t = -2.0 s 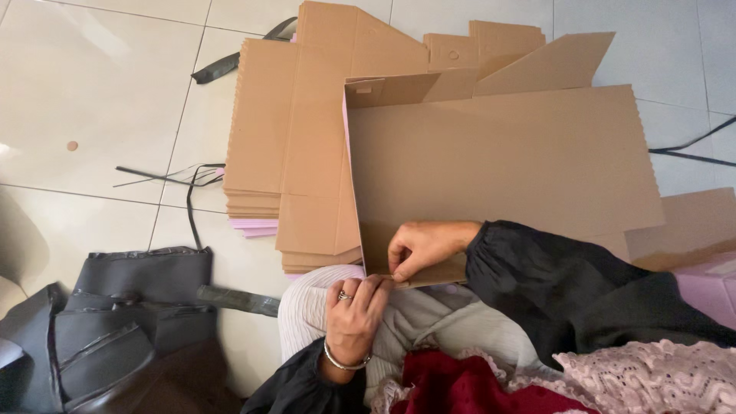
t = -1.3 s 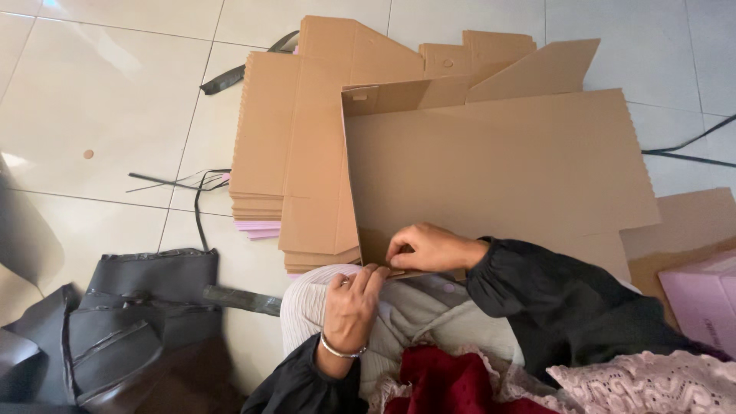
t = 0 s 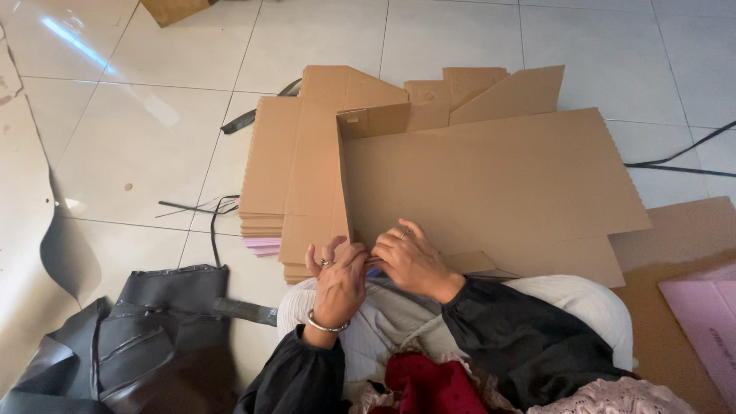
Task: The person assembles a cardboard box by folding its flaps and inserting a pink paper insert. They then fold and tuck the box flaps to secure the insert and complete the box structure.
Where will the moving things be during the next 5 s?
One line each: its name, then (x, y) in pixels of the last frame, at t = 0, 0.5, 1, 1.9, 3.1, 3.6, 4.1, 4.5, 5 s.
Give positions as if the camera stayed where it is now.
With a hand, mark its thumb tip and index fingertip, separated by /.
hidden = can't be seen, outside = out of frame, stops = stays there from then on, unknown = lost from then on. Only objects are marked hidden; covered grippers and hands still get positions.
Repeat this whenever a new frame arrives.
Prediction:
pink and brown folding cardboard box: (452, 191) (454, 188) (454, 188) (449, 187) (399, 175) (408, 170) (407, 171) (401, 175) (386, 178)
left hand: (361, 266)/(369, 257) (366, 263)/(372, 252) (369, 267)/(377, 254) (382, 255)/(392, 238) (297, 182)/(293, 182) (331, 184)/(302, 169) (343, 193)/(345, 181) (334, 193)/(342, 186) (330, 197)/(338, 188)
right hand: (375, 264)/(376, 257) (380, 261)/(379, 253) (400, 274)/(387, 253) (467, 293)/(435, 240) (442, 208)/(459, 206) (470, 189)/(475, 186) (484, 174)/(469, 187) (494, 172)/(472, 185) (479, 180)/(460, 194)

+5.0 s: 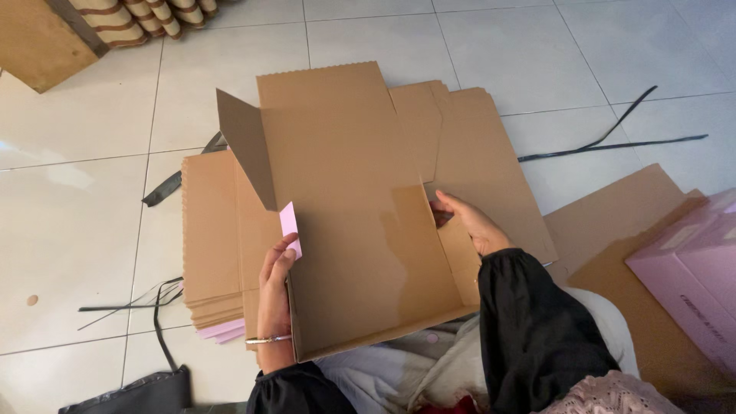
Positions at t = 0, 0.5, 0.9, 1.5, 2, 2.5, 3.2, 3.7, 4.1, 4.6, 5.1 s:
pink and brown folding cardboard box: (345, 213) (351, 182) (349, 169) (342, 174) (293, 180) (296, 176) (349, 156) (355, 163) (354, 155) (358, 150) (353, 143)
left hand: (290, 250)/(296, 235) (295, 269)/(283, 233) (295, 267)/(250, 221) (291, 245)/(271, 218) (308, 239)/(278, 242) (320, 244)/(305, 249) (348, 260)/(365, 232) (363, 261)/(369, 246) (365, 259)/(373, 240) (373, 255)/(376, 237) (353, 245)/(323, 238)
right hand: (439, 193)/(422, 209) (457, 179)/(445, 179) (471, 177)/(455, 166) (470, 172)/(452, 173) (382, 276)/(377, 233) (408, 240)/(399, 229) (408, 246)/(400, 241) (390, 251)/(402, 248) (385, 249)/(390, 243) stops

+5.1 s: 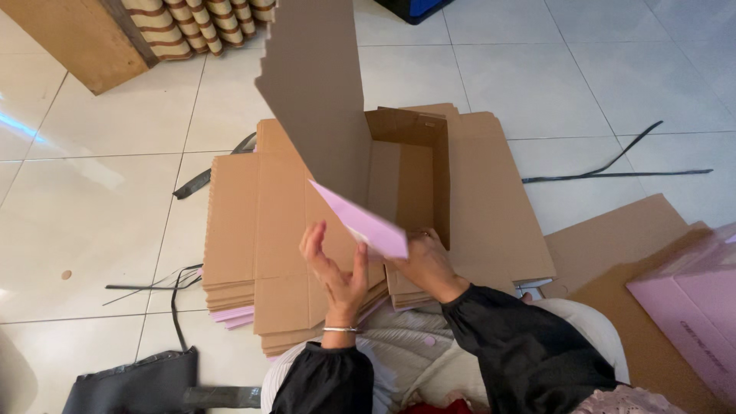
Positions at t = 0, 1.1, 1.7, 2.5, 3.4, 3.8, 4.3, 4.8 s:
pink and brown folding cardboard box: (368, 155) (367, 163) (367, 157) (361, 148) (356, 157) (345, 167) (339, 198) (344, 202)
left hand: (361, 245)/(333, 235) (357, 228)/(350, 241) (356, 213)/(340, 209) (306, 144)/(300, 182) (354, 227)/(341, 235) (370, 264)/(376, 239) (365, 264)/(369, 254) (380, 259)/(382, 247)
right hand: (386, 256)/(395, 249) (386, 261)/(396, 256) (386, 261)/(394, 256) (380, 257)/(387, 253) (381, 258)/(386, 251) (394, 256)/(397, 252) (402, 242)/(395, 243) (416, 239)/(417, 205)

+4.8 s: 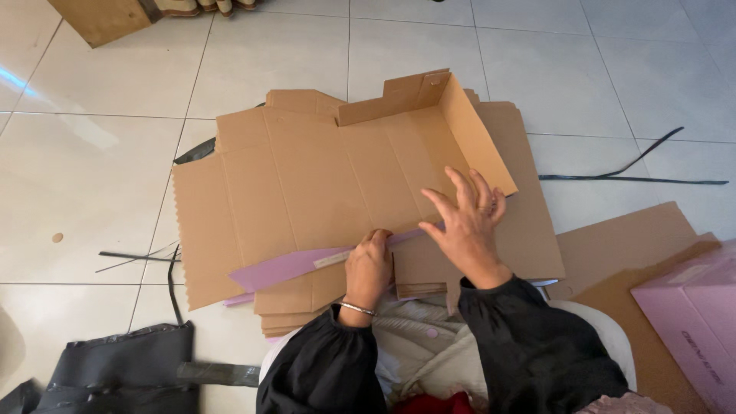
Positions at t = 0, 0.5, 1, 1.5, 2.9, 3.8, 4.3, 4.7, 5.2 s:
pink and brown folding cardboard box: (351, 184) (348, 182) (320, 193) (283, 242) (287, 309) (301, 303) (307, 299) (303, 304) (302, 310)
left hand: (384, 246)/(387, 234) (377, 240)/(381, 231) (316, 245)/(316, 208) (313, 325)/(308, 256) outside (399, 402)/(374, 389) (399, 401)/(383, 387) outside/(387, 392) outside/(395, 386)
right hand: (423, 229)/(428, 194) (477, 196)/(482, 180) (446, 222)/(453, 203) (456, 311)/(458, 282) outside/(411, 382) outside outside outside outside

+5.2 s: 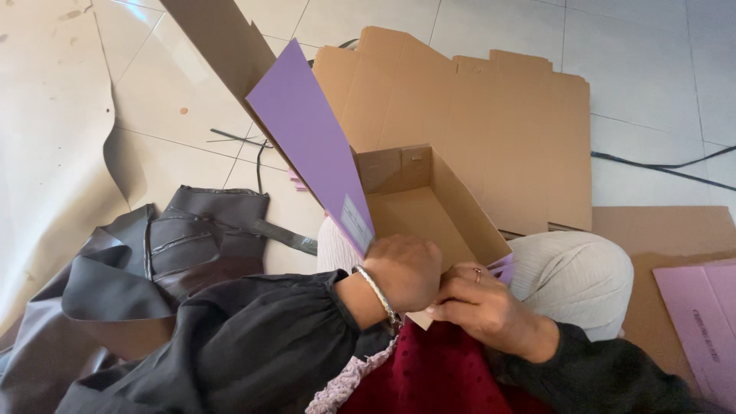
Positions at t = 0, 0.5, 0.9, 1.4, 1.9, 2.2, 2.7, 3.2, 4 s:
pink and brown folding cardboard box: (362, 190) (361, 188) (360, 181) (368, 170) (363, 167) (364, 167) (365, 167) (377, 158) (372, 167)
left hand: (427, 294)/(418, 273) (435, 289)/(420, 267) (440, 280)/(430, 260) (438, 230)/(433, 224) (445, 221)/(432, 210) (436, 225)/(434, 214) (437, 228)/(432, 220) (430, 230)/(431, 224) (434, 239)/(437, 229)
right hand: (439, 313)/(436, 310) (442, 309)/(443, 303) (450, 297)/(447, 290) (452, 261)/(466, 255) (456, 249)/(475, 246) (452, 254)/(460, 247) (455, 243)/(467, 242) (444, 249)/(455, 248) (437, 259)/(448, 258)

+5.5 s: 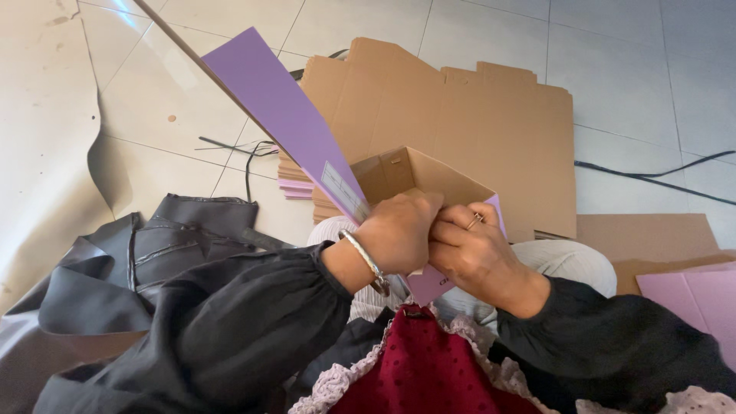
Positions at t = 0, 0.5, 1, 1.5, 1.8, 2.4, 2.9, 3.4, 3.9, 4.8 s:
pink and brown folding cardboard box: (359, 178) (368, 174) (371, 169) (372, 169) (373, 169) (373, 167) (368, 164) (363, 163) (357, 166) (350, 169)
left hand: (421, 251)/(432, 217) (425, 249)/(435, 211) (433, 237)/(448, 195) (434, 232)/(444, 190) (437, 232)/(449, 190) (438, 231)/(448, 190) (439, 228)/(446, 196) (430, 222)/(438, 195) (429, 219)/(430, 195) (422, 218)/(428, 193)
right hand: (433, 256)/(428, 255) (429, 262)/(432, 260) (439, 256)/(435, 256) (440, 258)/(432, 256) (441, 255)/(436, 253) (442, 251)/(436, 251) (441, 244)/(444, 242) (440, 242)/(440, 239) (443, 245)/(436, 242) (443, 251)/(441, 246)

